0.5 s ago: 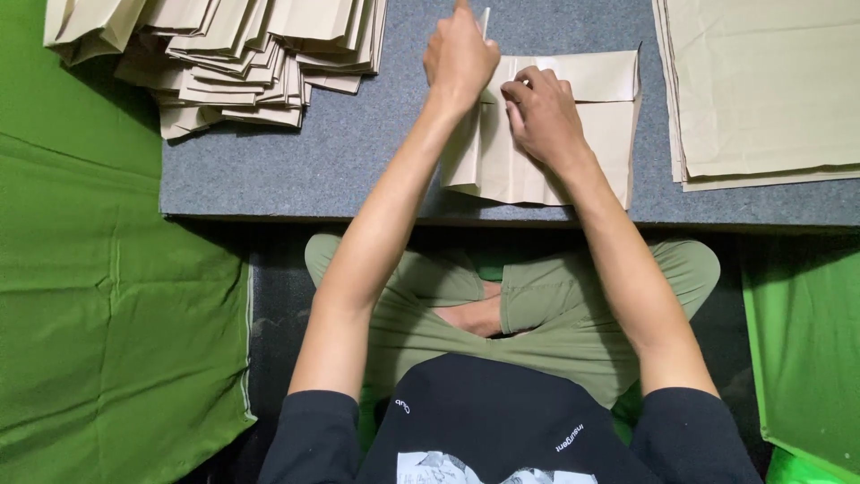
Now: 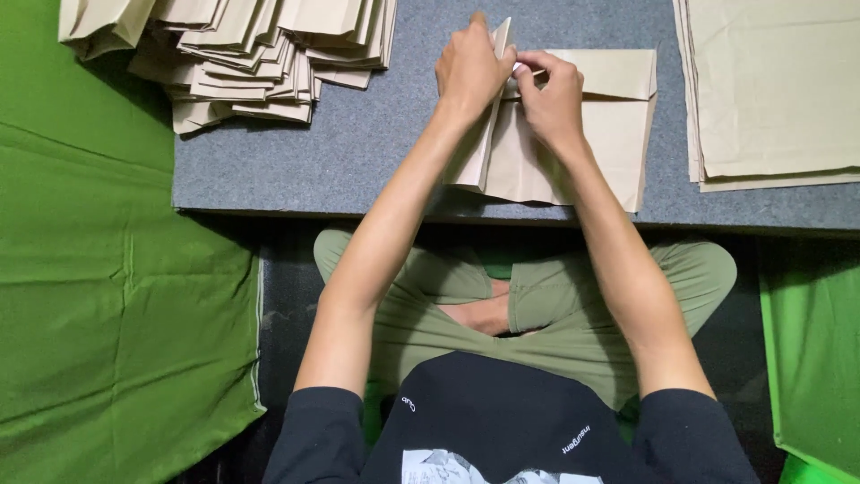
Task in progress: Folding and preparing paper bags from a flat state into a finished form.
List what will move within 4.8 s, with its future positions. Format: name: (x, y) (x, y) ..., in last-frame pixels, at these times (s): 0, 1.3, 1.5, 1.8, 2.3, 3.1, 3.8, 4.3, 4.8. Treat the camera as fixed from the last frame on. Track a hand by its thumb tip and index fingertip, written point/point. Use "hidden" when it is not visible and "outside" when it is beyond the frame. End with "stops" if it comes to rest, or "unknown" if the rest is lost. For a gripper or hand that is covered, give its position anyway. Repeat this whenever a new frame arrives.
brown paper bag: (558, 128) (547, 137) (536, 131) (544, 134) (544, 132) (517, 127) (550, 132) (514, 132) (513, 130)
left hand: (504, 50)/(482, 35) (444, 158)/(445, 116) (443, 157)/(444, 114) (441, 159)/(444, 117) (443, 161)/(447, 119) (452, 151)/(464, 117) (451, 70)/(468, 30) (543, 171)/(555, 157) (519, 172)/(546, 153)
right hand: (520, 72)/(513, 58) (483, 77)/(490, 74) (631, 51)/(629, 44) (665, 87)/(671, 77) (647, 92)/(656, 91) (627, 35)/(639, 18) (649, 140)/(651, 141) (599, 206)/(608, 230) (607, 205)/(573, 157)

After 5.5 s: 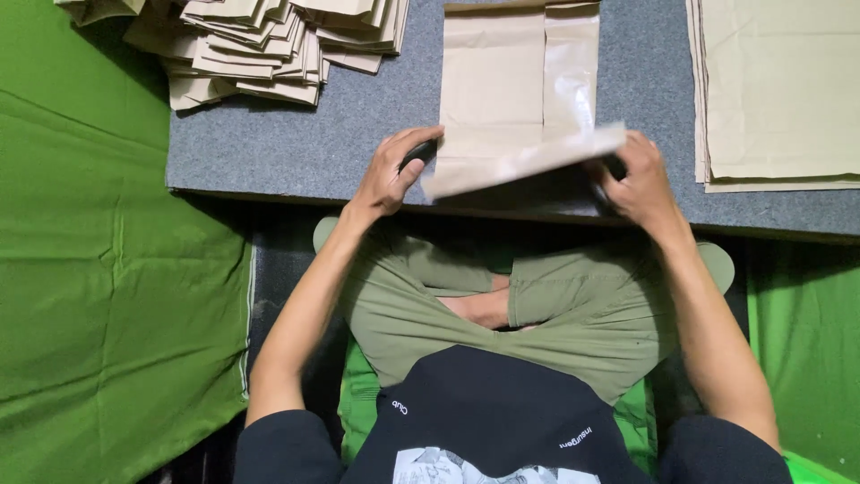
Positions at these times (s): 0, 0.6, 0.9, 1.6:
brown paper bag: (520, 114) (533, 84) stops
left hand: (420, 164)/(445, 130) (472, 96)/(445, 49) (471, 82)/(471, 72) (467, 73)/(462, 66)
right hand: (594, 165)/(591, 156) (598, 128)/(597, 152) (604, 118)/(611, 111) (614, 91)/(608, 82)

